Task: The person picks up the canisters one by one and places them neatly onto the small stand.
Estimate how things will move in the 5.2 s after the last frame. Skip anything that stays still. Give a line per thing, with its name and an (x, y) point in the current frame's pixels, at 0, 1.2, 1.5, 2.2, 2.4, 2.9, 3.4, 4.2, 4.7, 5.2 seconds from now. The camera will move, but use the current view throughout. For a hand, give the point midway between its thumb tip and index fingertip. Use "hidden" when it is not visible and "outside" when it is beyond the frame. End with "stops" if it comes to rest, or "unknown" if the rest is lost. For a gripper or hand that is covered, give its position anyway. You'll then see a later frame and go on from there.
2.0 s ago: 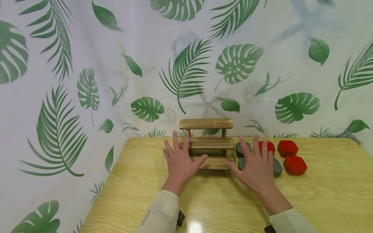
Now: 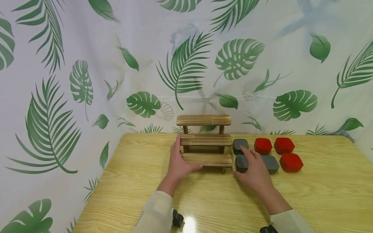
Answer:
dark gray canister: (242, 163) (242, 163) (242, 163) (242, 163) (243, 163) (243, 162) (243, 158) (242, 151) (241, 148) (238, 144)
right hand: (239, 155) (240, 159) (240, 159) (241, 159) (241, 159) (241, 157) (240, 153) (239, 146) (238, 143) (236, 139)

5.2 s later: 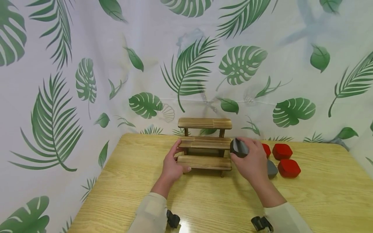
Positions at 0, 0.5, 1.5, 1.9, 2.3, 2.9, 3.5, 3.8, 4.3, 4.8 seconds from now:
dark gray canister: (240, 148) (235, 143) (225, 137) (222, 135) (219, 133) (213, 129) (207, 126) (205, 126) (199, 125) (196, 123)
right hand: (236, 143) (232, 139) (223, 134) (220, 132) (217, 130) (211, 127) (206, 125) (204, 124) (199, 123) (196, 121)

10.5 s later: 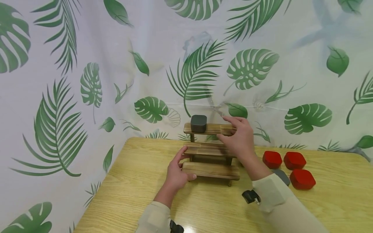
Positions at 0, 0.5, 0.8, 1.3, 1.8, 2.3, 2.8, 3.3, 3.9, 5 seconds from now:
right hand: (223, 125) (228, 125) (230, 126) (235, 130) (239, 132) (241, 133) (243, 136) (245, 136) (246, 141) (246, 148)

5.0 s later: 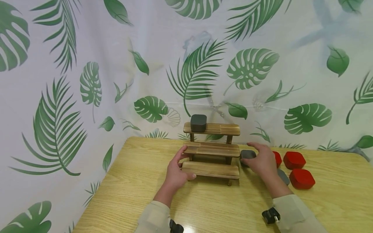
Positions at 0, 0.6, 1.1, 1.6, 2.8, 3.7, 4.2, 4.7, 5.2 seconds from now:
dark gray canister: (248, 157) (248, 157) (248, 157) (247, 156) (250, 151) (251, 143) (252, 139) (252, 135) (252, 132)
right hand: (246, 148) (244, 151) (244, 153) (244, 153) (246, 147) (247, 140) (248, 136) (249, 133) (248, 128)

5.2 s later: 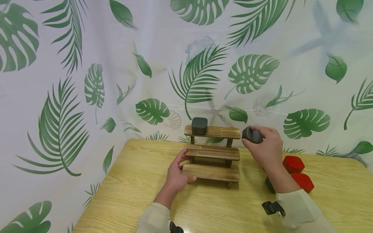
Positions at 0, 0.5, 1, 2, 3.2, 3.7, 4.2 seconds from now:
dark gray canister: (252, 135) (248, 132) (241, 129) (231, 127) (226, 126) stops
right hand: (248, 132) (244, 129) (237, 126) (227, 125) stops

